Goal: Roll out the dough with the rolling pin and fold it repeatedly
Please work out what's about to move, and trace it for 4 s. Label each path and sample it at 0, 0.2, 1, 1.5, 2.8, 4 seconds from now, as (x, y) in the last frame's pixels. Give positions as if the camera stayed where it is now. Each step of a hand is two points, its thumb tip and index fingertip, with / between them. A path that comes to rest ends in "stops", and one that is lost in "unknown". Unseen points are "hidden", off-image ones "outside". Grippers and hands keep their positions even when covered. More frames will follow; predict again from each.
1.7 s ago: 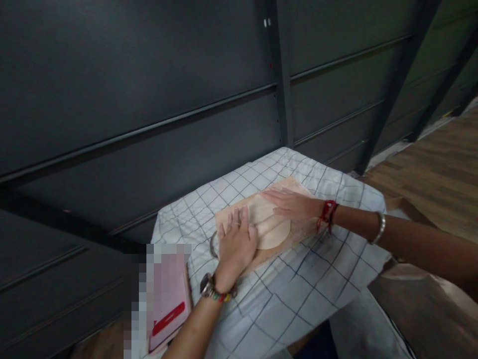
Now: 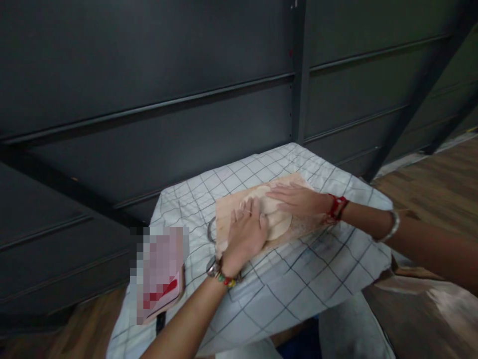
wooden rolling pin: (270, 206) (264, 200) (273, 204) (274, 204) (282, 225) (264, 213)
left hand: (260, 209)/(253, 195) (257, 208)/(253, 197) (266, 209)/(262, 198) (268, 206)/(268, 197) (279, 215)/(271, 201) (244, 197)/(242, 184)
right hand: (273, 207)/(260, 195) (275, 206)/(261, 193) (277, 205)/(265, 192) (278, 203)/(266, 190) (292, 208)/(278, 194) (266, 204)/(264, 198)

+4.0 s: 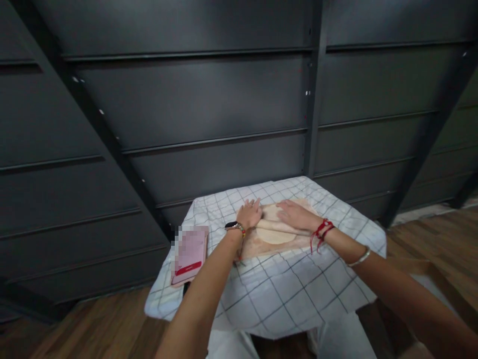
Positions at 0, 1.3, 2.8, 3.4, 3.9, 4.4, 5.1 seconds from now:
wooden rolling pin: (274, 225) (266, 232) (268, 218) (275, 215) (275, 215) (278, 221) (274, 212)
left hand: (260, 211)/(259, 200) (260, 219)/(262, 213) (255, 209)/(256, 203) (262, 205)/(262, 203) unknown
right hand: (277, 216)/(276, 213) (276, 239)/(266, 231) (285, 218)/(267, 212) (280, 202)/(279, 202) (282, 205)/(278, 204) (287, 217)/(283, 212) (279, 199)/(281, 202)

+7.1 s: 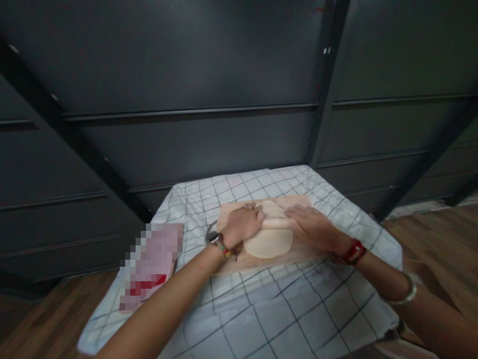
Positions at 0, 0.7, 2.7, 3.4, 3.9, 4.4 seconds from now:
wooden rolling pin: (275, 223) (278, 231) (273, 224) (264, 208) (265, 203) (271, 221)
right hand: (292, 223)/(284, 215) (292, 240)/(287, 224) (282, 228)/(281, 217) (270, 195)/(271, 192) unknown

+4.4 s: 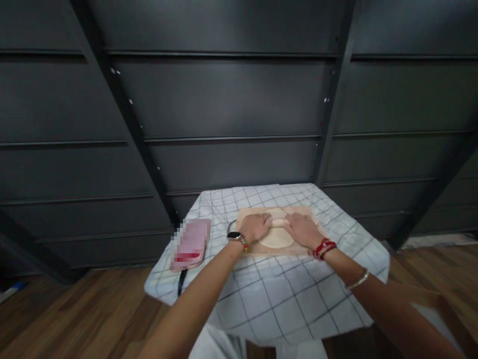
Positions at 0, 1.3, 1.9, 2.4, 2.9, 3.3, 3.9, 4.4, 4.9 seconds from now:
wooden rolling pin: (279, 222) (275, 212) (280, 230) (278, 218) (276, 212) (279, 221) (279, 226) (278, 224) (278, 238)
left hand: (272, 221)/(270, 219) (269, 198)/(266, 199) (278, 237)/(272, 231) (270, 207)/(269, 203) (265, 197)/(266, 200) (272, 216)/(271, 218) (271, 220)/(272, 218) (271, 214)/(271, 214) (268, 233)/(266, 233)

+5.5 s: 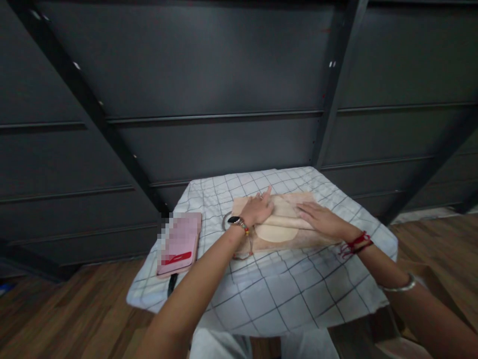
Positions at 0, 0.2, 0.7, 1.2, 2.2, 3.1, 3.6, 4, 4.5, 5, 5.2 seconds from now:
wooden rolling pin: (285, 221) (283, 225) (279, 237) (283, 212) (271, 219) (260, 224) (258, 225) (272, 222) (267, 221) (263, 223) (261, 223)
left hand: (273, 204)/(271, 188) (274, 211)/(274, 195) (264, 222)/(270, 211) (265, 203)/(270, 189) (263, 206)/(271, 196) (255, 209)/(262, 204) (252, 210)/(258, 211) (261, 203)/(263, 195) (264, 207)/(272, 196) (262, 205)/(268, 200) (260, 207)/(266, 202)
right hand: (302, 216)/(294, 210) (305, 230)/(294, 224) (303, 252)/(294, 242) (300, 222)/(296, 210) (279, 227)/(269, 216) (274, 244)/(260, 229) (275, 245)/(262, 229) (287, 230)/(279, 225) (275, 236)/(267, 219) (273, 248)/(262, 222) (271, 251)/(258, 226)

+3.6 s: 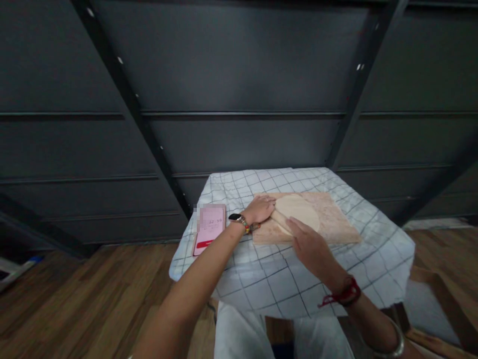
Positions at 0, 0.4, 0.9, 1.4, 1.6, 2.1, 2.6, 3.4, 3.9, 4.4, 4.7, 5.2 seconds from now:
wooden rolling pin: (280, 219) (292, 217) (288, 217) (284, 218) (282, 218) (277, 218) (292, 215) (284, 210) (286, 209) (282, 211) (280, 211) (275, 209)
left hand: (274, 205)/(277, 206) (281, 199)/(282, 192) (284, 203)/(291, 193) (283, 201)/(287, 197) (280, 203)/(285, 198) (273, 202)/(277, 198) (282, 194)/(283, 189) (290, 193)/(294, 184) (290, 194)/(296, 194) (287, 194)/(296, 194) (285, 195)/(294, 193) (278, 192)/(285, 186)
right hand: (298, 238)/(285, 223) (309, 225)/(301, 221) (297, 230)/(289, 214) (295, 241)/(286, 216) (294, 243)/(281, 220) (281, 243)/(272, 228) (307, 227)/(289, 211) (290, 231)/(277, 216) (296, 228)/(286, 212) (289, 242)/(276, 220) (281, 242)/(270, 226) (265, 239)/(256, 227)

